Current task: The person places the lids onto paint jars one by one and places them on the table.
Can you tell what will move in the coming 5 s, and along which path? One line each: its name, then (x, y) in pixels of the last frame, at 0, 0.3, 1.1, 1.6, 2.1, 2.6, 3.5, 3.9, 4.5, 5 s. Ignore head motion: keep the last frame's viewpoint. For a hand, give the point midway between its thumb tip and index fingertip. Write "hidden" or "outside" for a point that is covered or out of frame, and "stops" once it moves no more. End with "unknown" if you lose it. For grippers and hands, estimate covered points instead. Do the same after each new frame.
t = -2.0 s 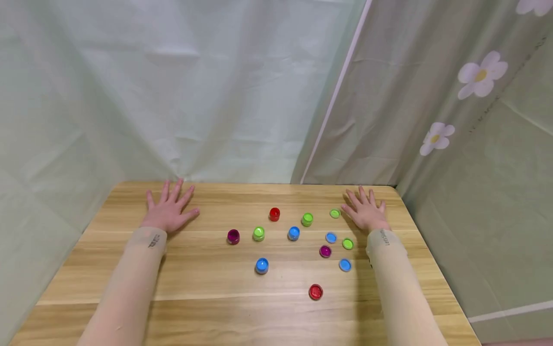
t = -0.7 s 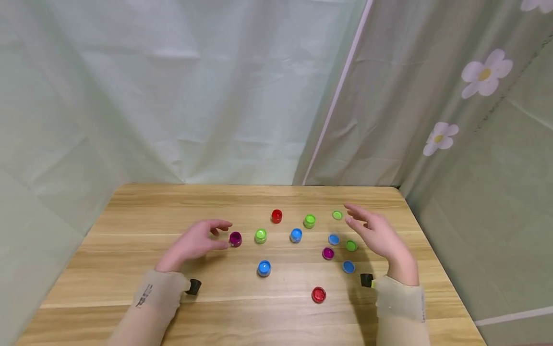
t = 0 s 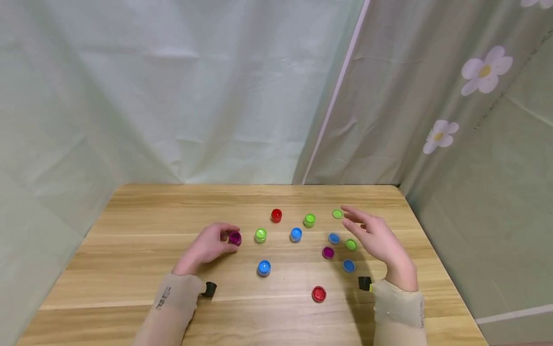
purple paint jar: (235, 238) (235, 238) (242, 222) (248, 225) (249, 224) (252, 225) (260, 231) (265, 235) (268, 240) (269, 241)
purple lid: (328, 253) (328, 253) (328, 253) (328, 253) (327, 251) (327, 250) (310, 231) (279, 228) (271, 233) (270, 236)
left hand: (228, 240) (228, 241) (239, 225) (244, 228) (244, 227) (246, 228) (254, 234) (260, 238) (264, 241) (263, 242)
right hand: (334, 215) (333, 215) (322, 244) (317, 249) (316, 251) (317, 252) (296, 235) (274, 235) (258, 233) (257, 238)

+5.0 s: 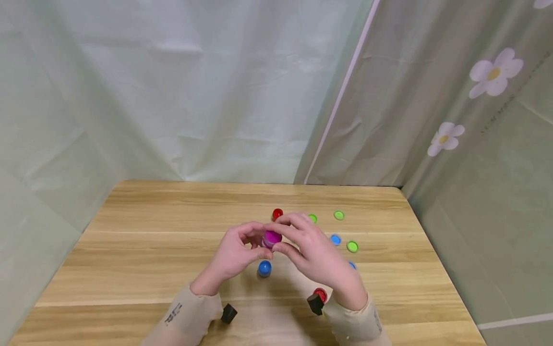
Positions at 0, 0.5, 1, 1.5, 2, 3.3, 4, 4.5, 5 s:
right hand: (259, 239) (263, 237) (269, 238) (264, 242) (267, 249) (267, 242) (270, 245) (268, 228) (266, 239)

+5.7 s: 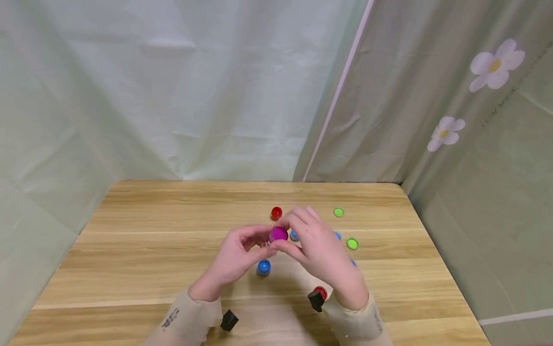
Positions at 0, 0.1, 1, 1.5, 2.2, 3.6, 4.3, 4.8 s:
right hand: (265, 239) (265, 242) (264, 239) (267, 241) (260, 234) (260, 244) (256, 242) (260, 229)

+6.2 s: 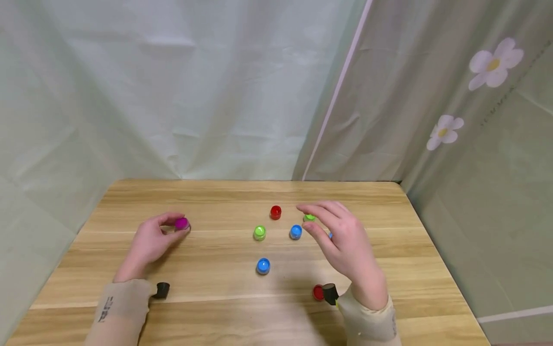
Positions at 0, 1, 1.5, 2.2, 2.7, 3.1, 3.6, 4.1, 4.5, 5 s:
blue paint jar: (263, 265) (263, 265) (263, 265) (263, 265) (263, 265) (263, 265) (263, 267) (262, 263) (261, 248) (254, 235)
left hand: (176, 223) (172, 224) (177, 213) (235, 246) (254, 263) (259, 265) (258, 267) (256, 266) (256, 252) (249, 237)
right hand: (291, 216) (288, 218) (295, 220) (328, 221) (341, 225) (342, 228) (340, 229) (340, 230) (341, 230) (344, 245)

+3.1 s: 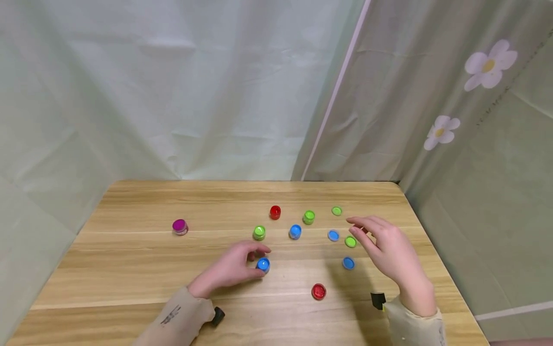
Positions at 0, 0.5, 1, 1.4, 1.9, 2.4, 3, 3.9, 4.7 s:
blue paint jar: (263, 265) (263, 265) (263, 262) (262, 247) (255, 233) (252, 231) (250, 230) (252, 230) (260, 224)
blue lid: (348, 262) (348, 262) (348, 262) (348, 262) (348, 262) (348, 262) (348, 262) (347, 260) (308, 226)
left hand: (258, 264) (257, 267) (256, 266) (256, 251) (249, 236) (246, 235) (245, 234) (246, 235) (252, 229)
right hand: (341, 226) (339, 228) (339, 228) (340, 229) (343, 244) (342, 251) (338, 260) (333, 263) (295, 232)

